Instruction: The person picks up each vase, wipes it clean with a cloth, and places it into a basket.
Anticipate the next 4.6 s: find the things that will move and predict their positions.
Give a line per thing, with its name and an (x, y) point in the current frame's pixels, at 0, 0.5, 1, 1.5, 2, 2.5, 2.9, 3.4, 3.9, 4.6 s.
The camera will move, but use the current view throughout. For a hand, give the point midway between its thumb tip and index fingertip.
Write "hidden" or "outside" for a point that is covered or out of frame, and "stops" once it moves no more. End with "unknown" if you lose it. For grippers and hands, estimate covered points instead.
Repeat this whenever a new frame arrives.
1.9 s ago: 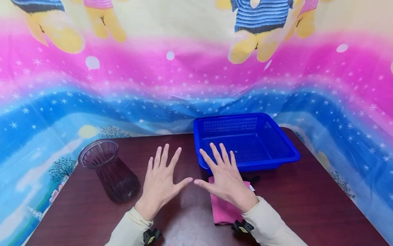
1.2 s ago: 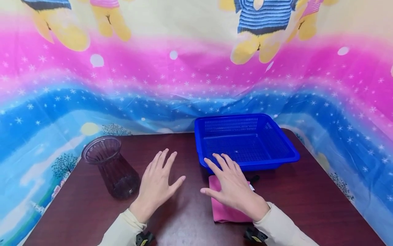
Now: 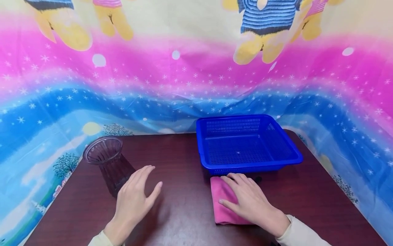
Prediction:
left hand: (159, 176) (144, 180) (131, 183) (115, 181) (102, 174) (102, 164) (109, 161) (114, 161) stops
right hand: (222, 190) (228, 192) (229, 194) (230, 195) (231, 197) (231, 198) (231, 198) (233, 200) (233, 199) (236, 198)

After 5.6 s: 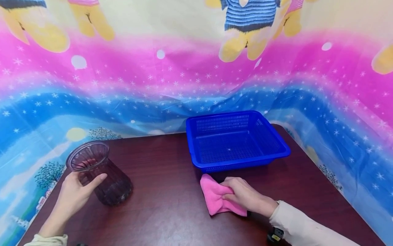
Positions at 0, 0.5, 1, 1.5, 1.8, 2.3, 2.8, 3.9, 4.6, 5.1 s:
pink cloth: (220, 197) (213, 197) (203, 199) (194, 194) (189, 193) (185, 193) (177, 191) (161, 194) (153, 193) (147, 192)
right hand: (222, 195) (215, 197) (206, 197) (196, 193) (192, 193) (187, 192) (179, 191) (165, 194) (157, 193) (152, 192)

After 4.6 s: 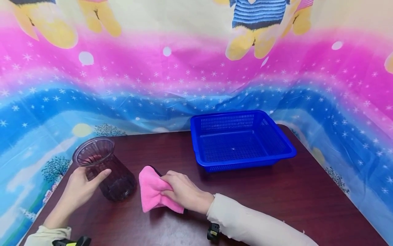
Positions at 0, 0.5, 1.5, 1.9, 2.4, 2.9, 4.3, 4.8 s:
pink cloth: (157, 191) (151, 189) (138, 183) (134, 177) (131, 173) (129, 171) (125, 175) (127, 177)
right hand: (161, 190) (156, 190) (144, 183) (140, 177) (138, 174) (136, 171) (132, 177) (133, 179)

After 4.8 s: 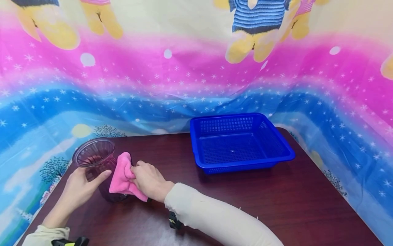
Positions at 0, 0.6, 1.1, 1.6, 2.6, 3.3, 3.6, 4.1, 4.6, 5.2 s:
pink cloth: (126, 178) (129, 181) (132, 184) (133, 185) (136, 189) (136, 190) (136, 190) (135, 189) (134, 186) (128, 182)
right hand: (132, 180) (136, 182) (140, 186) (142, 188) (146, 192) (146, 193) (145, 193) (143, 192) (141, 186) (136, 185)

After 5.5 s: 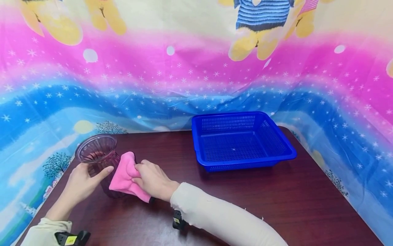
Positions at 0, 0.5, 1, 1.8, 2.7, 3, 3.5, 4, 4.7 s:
pink cloth: (127, 178) (124, 175) (125, 174) (128, 178) (132, 181) (134, 184) stops
right hand: (136, 180) (132, 176) (132, 178) (135, 181) (140, 186) (141, 189) (143, 191) (142, 190) (145, 191)

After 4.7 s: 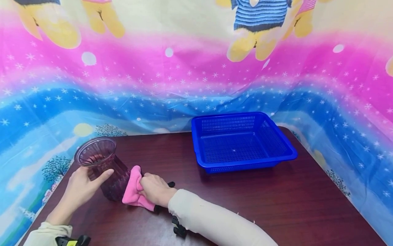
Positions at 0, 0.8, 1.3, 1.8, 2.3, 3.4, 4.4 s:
pink cloth: (135, 189) (131, 184) (126, 179) (122, 175) (122, 174) (122, 175) (125, 178)
right hand: (145, 193) (139, 187) (132, 181) (129, 178) (128, 178) (128, 180) (132, 182)

